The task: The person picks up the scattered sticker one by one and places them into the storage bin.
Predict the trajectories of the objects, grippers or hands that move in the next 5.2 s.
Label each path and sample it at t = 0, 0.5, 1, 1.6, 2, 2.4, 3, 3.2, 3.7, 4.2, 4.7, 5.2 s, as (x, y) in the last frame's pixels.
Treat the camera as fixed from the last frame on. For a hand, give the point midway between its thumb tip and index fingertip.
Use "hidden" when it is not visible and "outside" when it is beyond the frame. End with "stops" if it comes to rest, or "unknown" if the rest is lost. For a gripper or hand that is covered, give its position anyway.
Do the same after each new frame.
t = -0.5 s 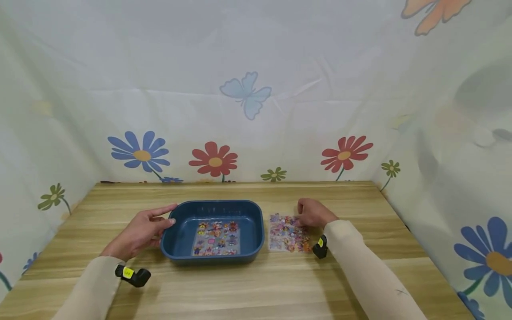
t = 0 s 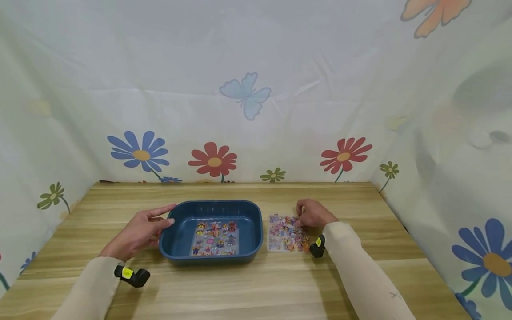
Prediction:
clear sheet of small cartoon stickers: (288, 234) (288, 233) (289, 232) (292, 230) (293, 227) (295, 225) (295, 224) (296, 223) (295, 221) (292, 219) (288, 220) (284, 219)
right hand: (292, 219) (293, 219) (294, 216) (296, 209) (299, 205) (300, 204) (299, 205) (299, 204) (299, 202) (295, 200) (291, 200) (286, 200)

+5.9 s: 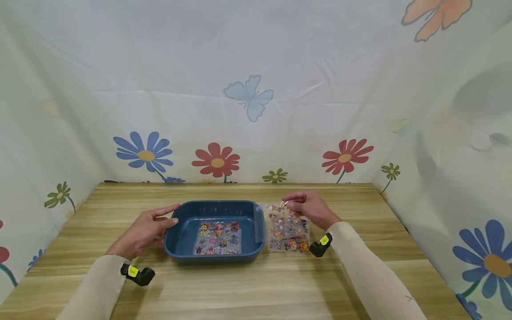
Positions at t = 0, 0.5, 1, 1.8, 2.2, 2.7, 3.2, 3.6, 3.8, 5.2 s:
clear sheet of small cartoon stickers: (279, 222) (272, 224) (266, 224) (261, 223) (257, 223) (252, 223) (246, 223) (241, 224) (238, 224) (222, 232)
right hand: (280, 201) (273, 202) (270, 202) (264, 202) (262, 202) (257, 201) (252, 200) (247, 200) (245, 200) (229, 206)

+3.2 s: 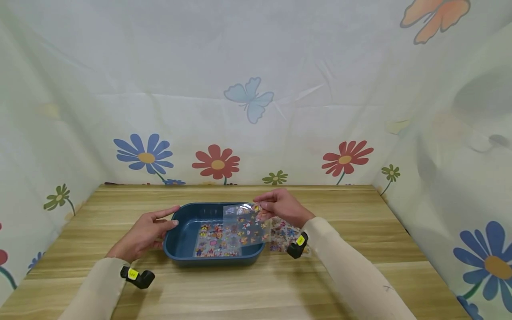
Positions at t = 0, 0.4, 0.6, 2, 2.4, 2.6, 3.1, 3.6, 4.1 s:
clear sheet of small cartoon stickers: (246, 225) (242, 226) (239, 226) (222, 234) (219, 234) (218, 234) (217, 236) stops
right hand: (252, 202) (248, 202) (245, 202) (229, 207) (226, 209) (226, 210) (224, 211) (225, 215) (227, 219)

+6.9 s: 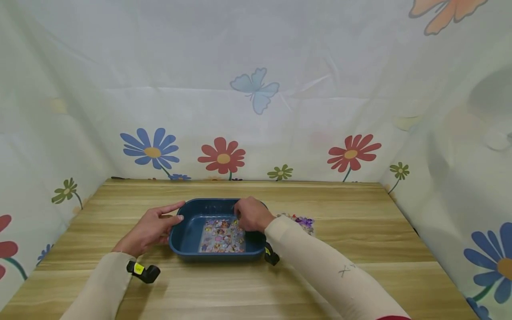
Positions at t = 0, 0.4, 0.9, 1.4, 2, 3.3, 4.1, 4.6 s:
right hand: (234, 217) (239, 217) (238, 218) (237, 210) (239, 207) (266, 204) (293, 211) (297, 216)

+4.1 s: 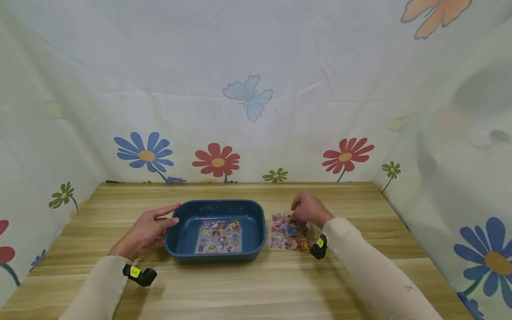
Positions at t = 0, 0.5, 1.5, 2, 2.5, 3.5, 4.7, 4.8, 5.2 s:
clear sheet of purple and orange stickers: (290, 232) (290, 234) (290, 234) (293, 228) (292, 227) (295, 223) (300, 217) (300, 216) (295, 215)
right hand: (287, 214) (292, 219) (292, 219) (289, 213) (288, 208) (294, 204) (297, 196) (296, 196) (291, 196)

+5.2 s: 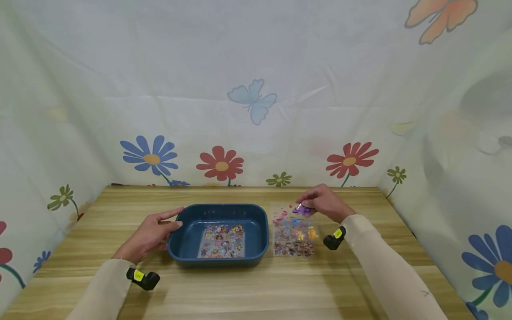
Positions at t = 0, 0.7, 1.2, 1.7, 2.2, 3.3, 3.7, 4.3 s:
clear sheet of purple and orange stickers: (294, 223) (284, 225) (275, 226) (266, 226) (258, 226) (243, 228) (240, 228) (231, 230)
right hand: (294, 201) (285, 201) (276, 202) (268, 204) (261, 204) (248, 203) (244, 202) (236, 206)

